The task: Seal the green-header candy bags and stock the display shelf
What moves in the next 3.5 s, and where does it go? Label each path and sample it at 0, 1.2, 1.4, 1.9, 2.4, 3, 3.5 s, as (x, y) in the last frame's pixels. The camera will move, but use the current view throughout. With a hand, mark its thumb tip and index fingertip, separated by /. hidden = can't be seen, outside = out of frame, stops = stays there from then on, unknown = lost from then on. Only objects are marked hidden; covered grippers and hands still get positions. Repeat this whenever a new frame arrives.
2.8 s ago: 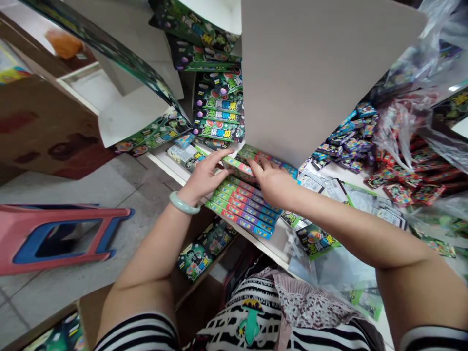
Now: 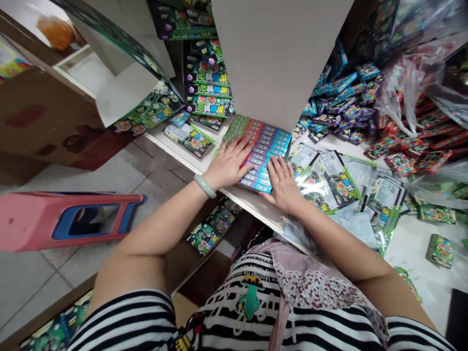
filled green candy display box: (256, 154) (256, 154) (256, 154) (248, 151) (243, 158) (253, 149) (252, 149)
left hand: (254, 166)/(253, 145) (208, 142)/(211, 125) (155, 27)/(193, 45) (214, 133)/(208, 107) (216, 163)/(210, 138) (221, 183)/(214, 168) (218, 183)/(206, 159)
right hand: (258, 191)/(265, 163) (306, 106)/(297, 99) (349, 4)/(306, 39) (277, 134)/(278, 108) (273, 182)/(269, 150) (276, 189)/(266, 179) (275, 190)/(267, 179)

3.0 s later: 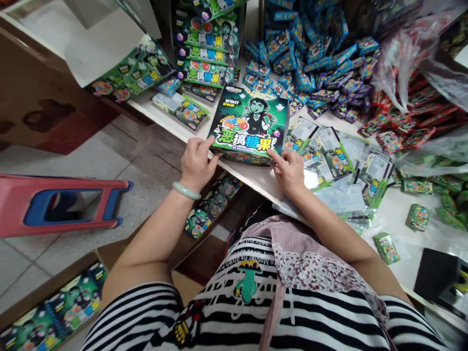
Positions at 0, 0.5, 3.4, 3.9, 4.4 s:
filled green candy display box: (250, 125) (249, 125) hidden hidden (257, 115)
left hand: (218, 154)/(211, 138) (216, 151)/(202, 128) unknown
right hand: (275, 161)/(265, 151) (274, 161)/(266, 151) (467, 302)/(453, 300) (436, 303)/(434, 311) (405, 253)/(388, 250)

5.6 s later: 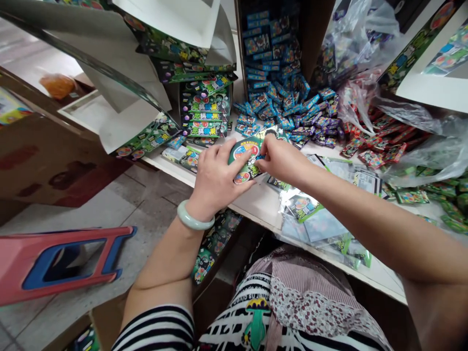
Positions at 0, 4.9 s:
empty display box with white interior: (435, 63) (248, 155)
right hand: (258, 162)/(258, 152) (283, 165)/(274, 167)

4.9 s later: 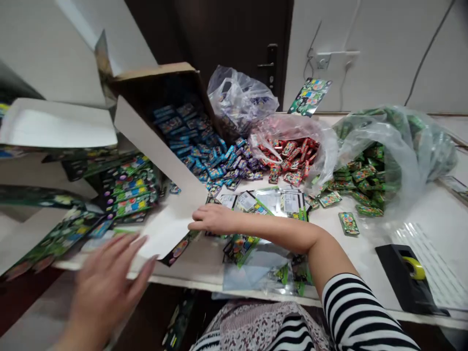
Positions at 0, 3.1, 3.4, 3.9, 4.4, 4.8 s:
empty display box with white interior: (172, 222) (173, 234) stops
green and black printed candy carton: hidden (248, 235) (248, 235) (248, 235) (263, 248) (249, 234)
clear plastic sheet: hidden (268, 252) (273, 252) (315, 275) hidden hidden
right hand: (198, 224)/(193, 227) (286, 239)/(288, 226) (282, 252)/(296, 225) (332, 247)/(331, 246) (297, 223)/(289, 214) (258, 239)/(266, 241)

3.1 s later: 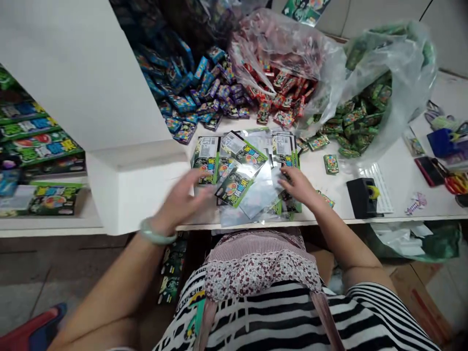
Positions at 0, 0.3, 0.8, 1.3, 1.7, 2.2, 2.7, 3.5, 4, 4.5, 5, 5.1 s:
green and black printed candy carton: (238, 182) (238, 182) (238, 182) (258, 188) (241, 177) (245, 168) (241, 167) (250, 202) (258, 212) (257, 215) stops
clear plastic sheet: (260, 193) (264, 193) (312, 203) hidden hidden hidden hidden hidden hidden hidden hidden hidden
right hand: (279, 180)/(280, 169) (272, 192)/(285, 168) (330, 179)/(327, 179) (303, 158)/(292, 151) (257, 179)/(265, 180) (259, 168)/(264, 173) (263, 175)/(264, 153) (274, 193)/(275, 171) (279, 185)/(279, 186) (268, 186)/(271, 185) (269, 198)/(264, 192) (269, 199)/(263, 191)

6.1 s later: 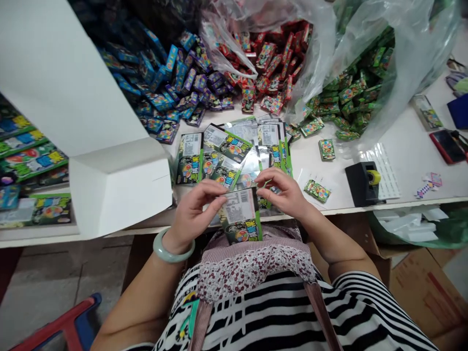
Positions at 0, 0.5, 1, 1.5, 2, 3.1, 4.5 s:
green and black printed candy carton: (243, 214) (241, 198) (258, 208) (245, 212) (245, 212) (228, 168) (238, 172)
small green candy box: (327, 149) (327, 149) (327, 149) (327, 149) (327, 149) (319, 150) (271, 165)
left hand: (226, 200)/(225, 195) (228, 179)/(218, 176) (242, 189)/(241, 187) (235, 191)/(235, 191) (241, 188)/(232, 185) (210, 180)/(202, 169) (239, 192)/(234, 154)
right hand: (259, 191)/(256, 185) (326, 176)/(324, 175) (324, 174)/(327, 176) (240, 183)/(245, 181) (238, 182)/(240, 179) (315, 157)/(322, 143) (272, 180)/(264, 155)

